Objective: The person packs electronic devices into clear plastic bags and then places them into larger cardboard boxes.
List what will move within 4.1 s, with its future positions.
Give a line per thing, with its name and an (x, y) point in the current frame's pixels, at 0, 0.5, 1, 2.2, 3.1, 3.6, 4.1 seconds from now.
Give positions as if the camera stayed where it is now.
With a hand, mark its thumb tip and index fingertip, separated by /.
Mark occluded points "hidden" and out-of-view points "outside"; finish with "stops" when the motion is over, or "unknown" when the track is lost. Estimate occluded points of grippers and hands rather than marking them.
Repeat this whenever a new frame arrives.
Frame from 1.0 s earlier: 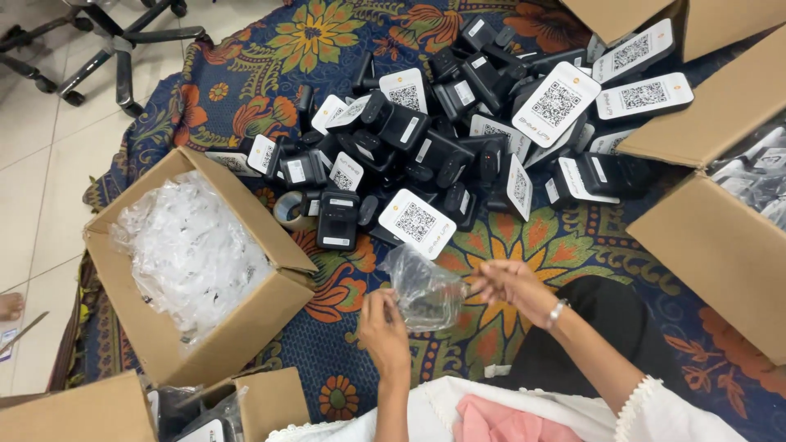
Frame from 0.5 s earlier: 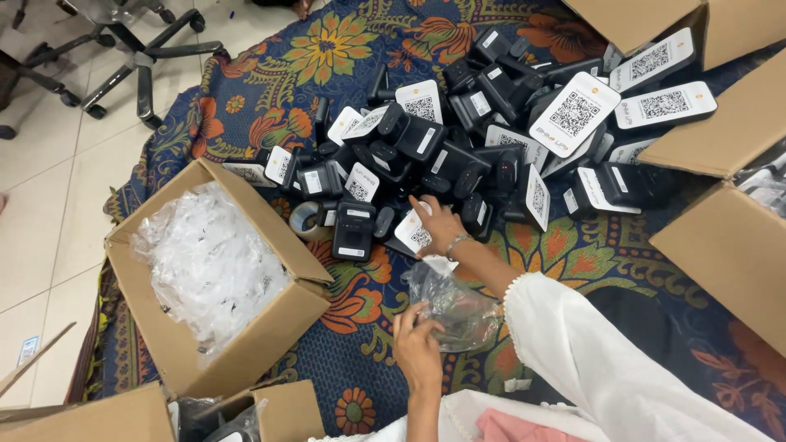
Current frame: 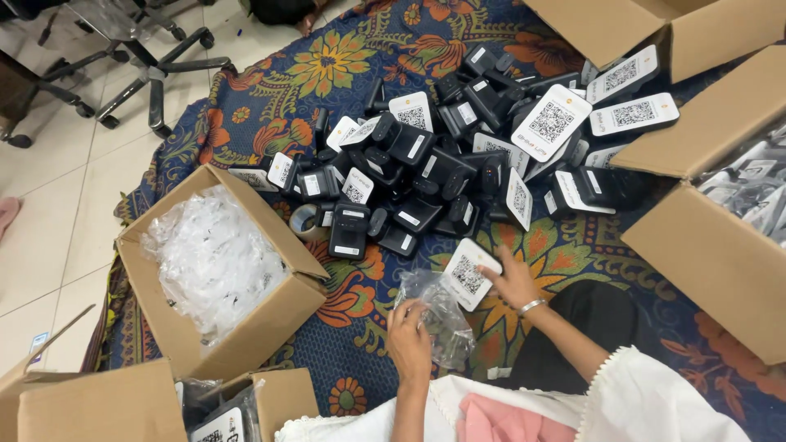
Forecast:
clear plastic bag: (438, 319) (474, 305) (454, 258) (447, 323) (451, 318) (453, 318) (457, 330)
black payment device with white QR code face: (469, 273) (542, 293) (512, 303) (445, 323) (453, 344) (455, 345) (458, 348)
left hand: (419, 323)/(424, 309) (449, 287)/(460, 270) (453, 277)/(469, 251) (475, 295)/(477, 265) (401, 291)/(399, 277) (427, 308)/(409, 282) (441, 298)/(441, 289)
right hand: (481, 269)/(494, 253) (571, 303)/(553, 288) (539, 301)/(523, 293) (478, 317)/(472, 302) (508, 290)/(499, 287) (478, 314)/(490, 271) (458, 307)/(453, 301)

